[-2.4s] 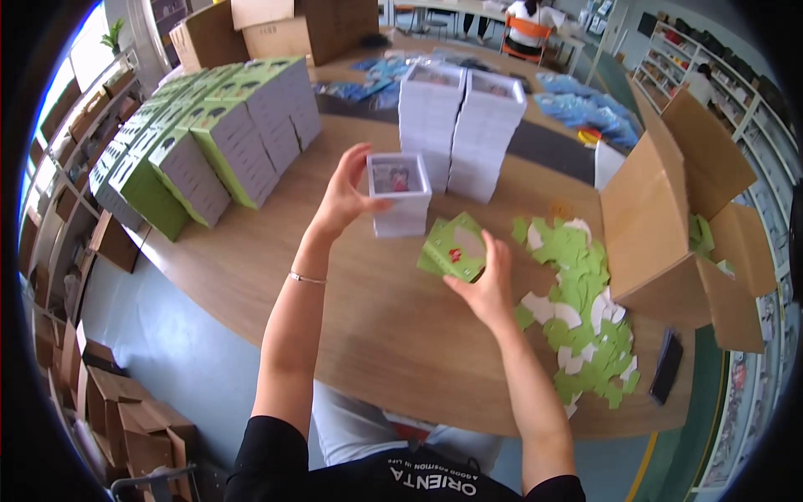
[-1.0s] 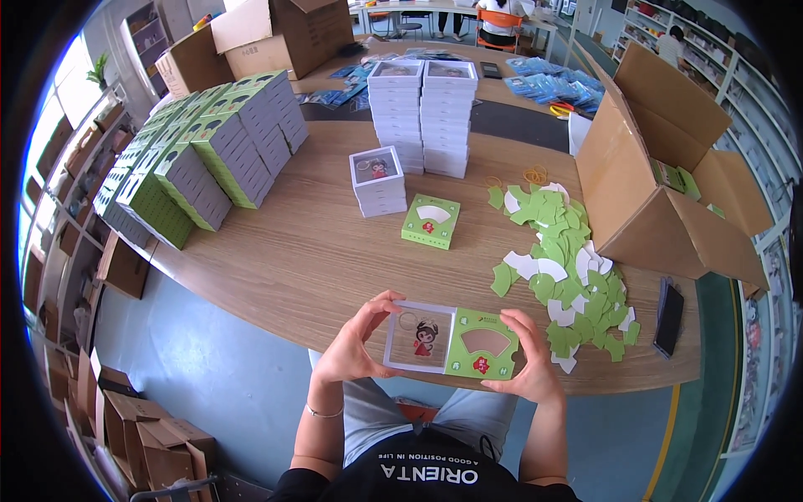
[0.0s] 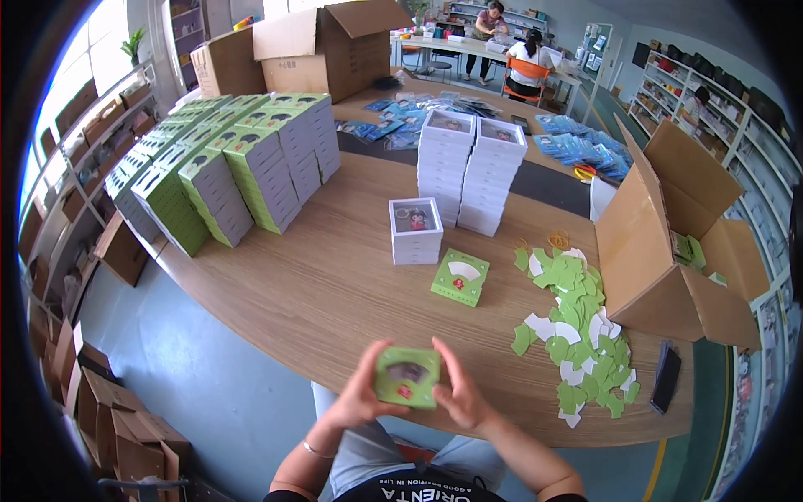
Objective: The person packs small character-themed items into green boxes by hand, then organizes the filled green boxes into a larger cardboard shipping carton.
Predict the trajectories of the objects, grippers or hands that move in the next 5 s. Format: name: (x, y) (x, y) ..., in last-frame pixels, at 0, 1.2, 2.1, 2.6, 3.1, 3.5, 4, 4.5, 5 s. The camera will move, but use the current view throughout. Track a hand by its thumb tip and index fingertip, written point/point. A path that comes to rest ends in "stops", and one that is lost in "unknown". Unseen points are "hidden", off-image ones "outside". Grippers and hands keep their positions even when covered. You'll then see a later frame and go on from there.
green box sleeve with fan window: (406, 376) (318, 313) (318, 313) (318, 313) (318, 313) (318, 313) (318, 313) (318, 313) hidden
white display frame with character keychain: (414, 217) (387, 230) (369, 319) (374, 334) (377, 324) (405, 360) hidden hidden hidden
green box sleeve with fan window: (460, 277) (460, 277) (460, 277) (460, 277) (473, 326) (477, 361) (405, 383) (314, 301) (313, 300)
left hand: (406, 411)/(388, 339) (386, 266)/(362, 197) (367, 368)/(341, 241) (374, 376)/(349, 292) (387, 363)/(357, 302) (401, 393)/(388, 332) (407, 419)/(382, 337) (308, 335)/(293, 274) (537, 316)/(569, 262)

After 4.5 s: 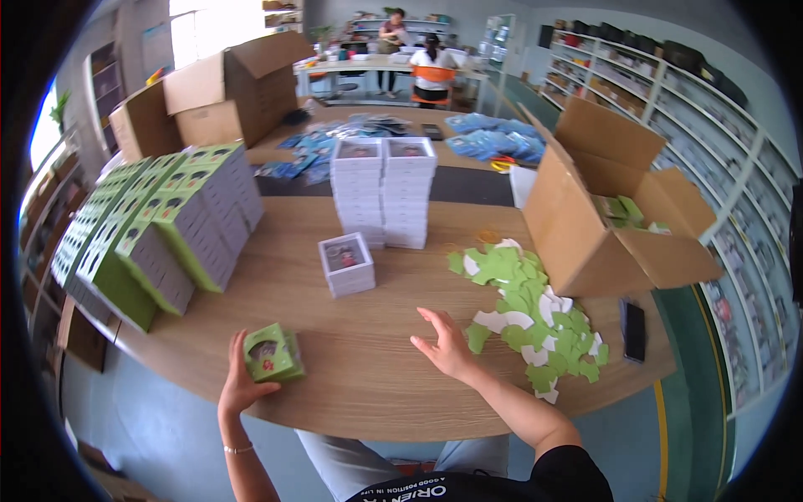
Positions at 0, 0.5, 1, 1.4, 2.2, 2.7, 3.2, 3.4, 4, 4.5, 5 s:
bundle of flat green sleeves: hidden hidden (673, 234) (673, 234) (656, 253) (655, 247) (657, 244) (658, 241) (667, 222) (735, 212) (543, 383)
left hand: (273, 386)/(242, 331) (478, 317)/(494, 261) (606, 274)/(610, 239) (614, 278)/(621, 265) (617, 277)/(627, 269) (614, 279)/(627, 267) (615, 279)/(627, 268) (615, 279)/(627, 268) (614, 269)/(621, 255) (623, 267)/(622, 239) (483, 361)/(515, 366)
right hand: (414, 335)/(423, 306) (663, 232)/(670, 192) (617, 274)/(632, 239) (658, 224)/(660, 211) (644, 262)/(633, 252) (643, 245)/(646, 236) (647, 246)/(643, 240) (643, 253)/(637, 242) (657, 219)/(668, 199) (698, 223)/(725, 188) (527, 416)/(514, 419)

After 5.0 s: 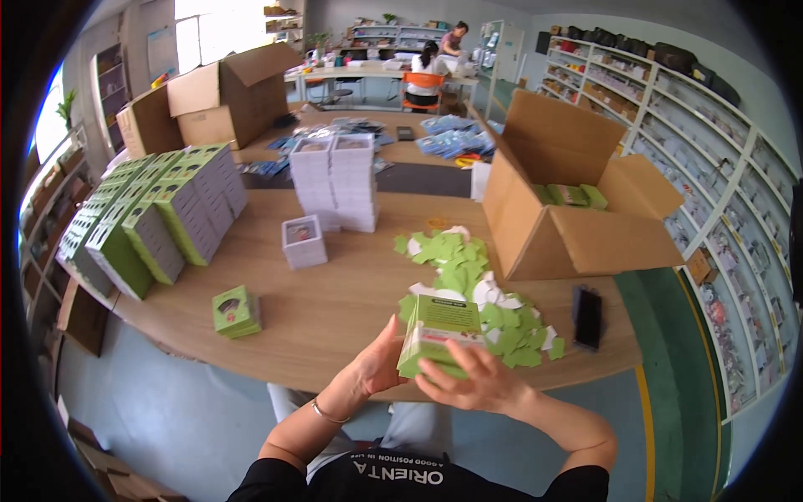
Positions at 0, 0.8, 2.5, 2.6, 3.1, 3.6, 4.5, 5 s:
bundle of flat green sleeves: (442, 336) (347, 349) (365, 326) (366, 326) (334, 304) (357, 322) (354, 324) (358, 318)
rubber band: hidden (378, 349) (384, 342) (384, 342) (423, 266) (438, 225) hidden hidden
left hand: (399, 318)/(439, 332) (320, 352)/(352, 336) (358, 318)/(353, 309) (357, 318)/(353, 309) (312, 297)/(328, 291) (337, 313)/(351, 310) (333, 313)/(349, 309) (339, 306)/(355, 301)
right hand: (444, 378)/(423, 374) (371, 356)/(383, 350) (393, 341)/(399, 345) (388, 345)/(394, 349) (420, 258)/(428, 261) (446, 218)/(446, 220) (388, 247)/(398, 234) (424, 274)/(433, 258)

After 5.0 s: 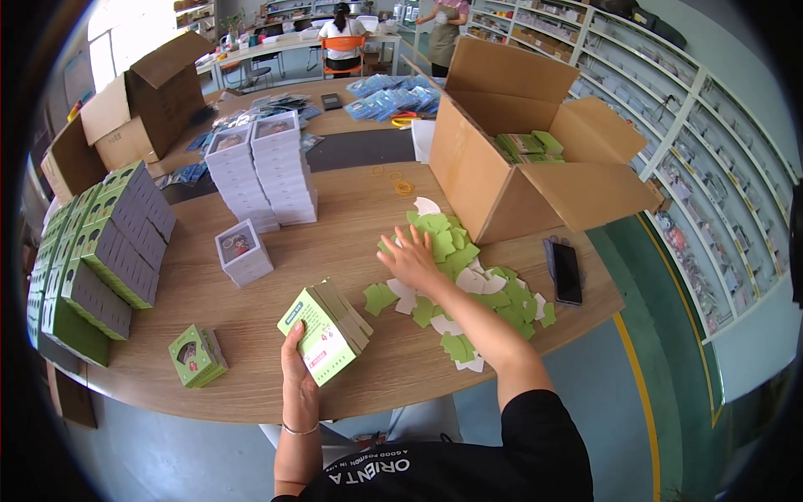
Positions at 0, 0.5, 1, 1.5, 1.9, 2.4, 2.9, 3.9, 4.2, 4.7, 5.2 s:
bundle of flat green sleeves: (324, 331) (373, 280) (453, 289) (354, 294) (328, 307) (349, 316) (376, 320) (404, 268) (430, 246) stops
pile of green and white paper scraps: (462, 286) (472, 278) (465, 252) (470, 259) (457, 257) (479, 260) (503, 283) stops
left hand: (299, 323)/(315, 310) (354, 267)/(369, 260) (439, 273)/(448, 268) (323, 284)/(347, 276) (292, 302)/(314, 289) (326, 310)/(337, 292) (339, 328)/(367, 301) (402, 276)/(379, 260) (412, 238)/(393, 227) (414, 242)/(386, 216) (399, 234)/(393, 217)
right hand: (381, 258)/(386, 238) (457, 334)/(474, 300) (494, 293)/(502, 266) (434, 313)/(429, 290) (420, 289)/(417, 278) (394, 235)/(398, 223) (365, 367)/(424, 309) (421, 268)/(432, 248) (432, 248)/(447, 234) (439, 261)/(447, 240) (469, 261)/(471, 245)

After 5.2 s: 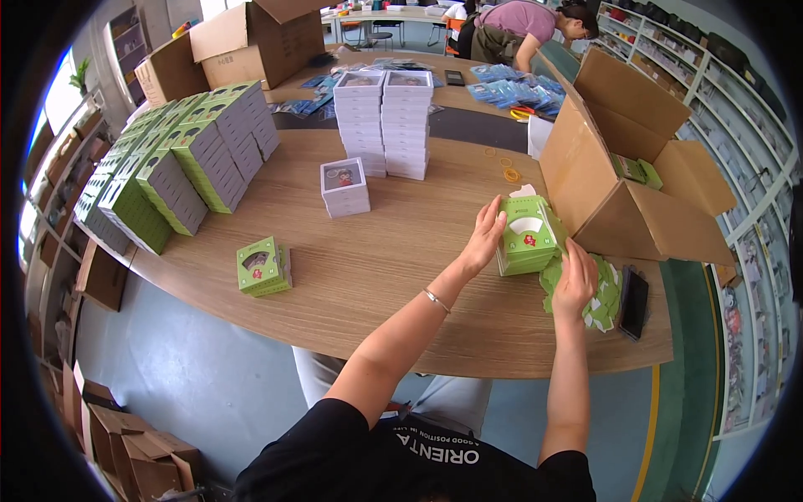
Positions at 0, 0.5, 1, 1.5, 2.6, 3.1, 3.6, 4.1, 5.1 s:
bundle of flat green sleeves: (527, 235) (516, 229) (484, 215) stops
green box sleeve with fan window: (553, 272) (562, 231) (539, 209) (449, 297) (472, 304) (475, 308) (468, 305) (418, 322) (401, 316)
left hand: (503, 211)/(499, 196) (511, 222)/(490, 200) (484, 207)/(465, 185) (446, 295)/(450, 276) (447, 283)/(474, 286) (453, 288)/(473, 292) (443, 279)/(446, 266) (400, 300)/(427, 284) (407, 312)/(413, 313)
right hand: (560, 256)/(567, 241) (572, 246)/(566, 242) (544, 230)/(538, 229) (444, 338)/(456, 281) (461, 344)/(481, 281) (461, 345)/(478, 291) (449, 343)/(486, 280) (412, 368)/(436, 295) (407, 330)/(409, 286)

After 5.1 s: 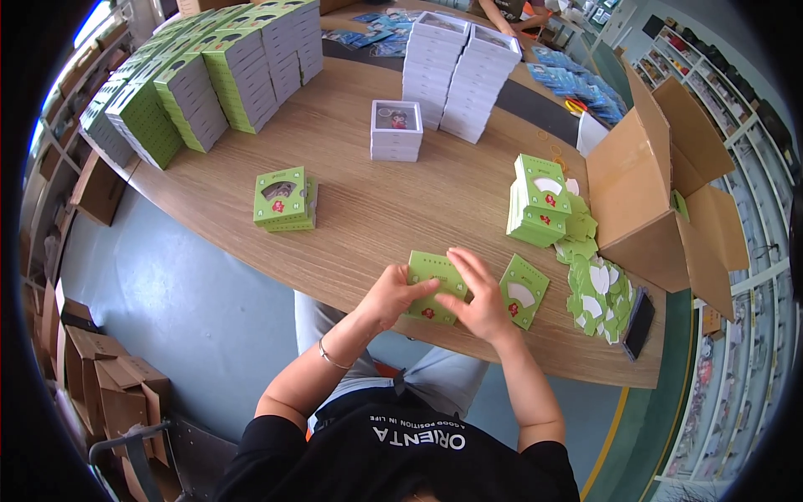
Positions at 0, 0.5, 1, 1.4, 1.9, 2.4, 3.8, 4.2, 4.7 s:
green box sleeve with fan window: (435, 285) (439, 273) (461, 261) (445, 269) (457, 247) (455, 195) stops
green box sleeve with fan window: (522, 292) (522, 292) (522, 292) (522, 292) (522, 292) (492, 304) (462, 294) (465, 296) (461, 276)
left hand: (437, 281)/(441, 282) (440, 255)/(428, 243) (463, 283)/(457, 235) (433, 270)/(425, 230) (433, 241)/(440, 213) (474, 275)/(474, 256) (466, 290)/(467, 291) (466, 286)/(470, 283) (471, 304)/(471, 266)
right hand: (433, 300)/(448, 253) (449, 256)/(453, 250) (475, 251)/(470, 231) (446, 275)/(459, 248) (535, 268)/(546, 266) (489, 313)/(508, 268) (473, 297)/(480, 264) (470, 295)/(479, 266) (468, 262)/(468, 257)

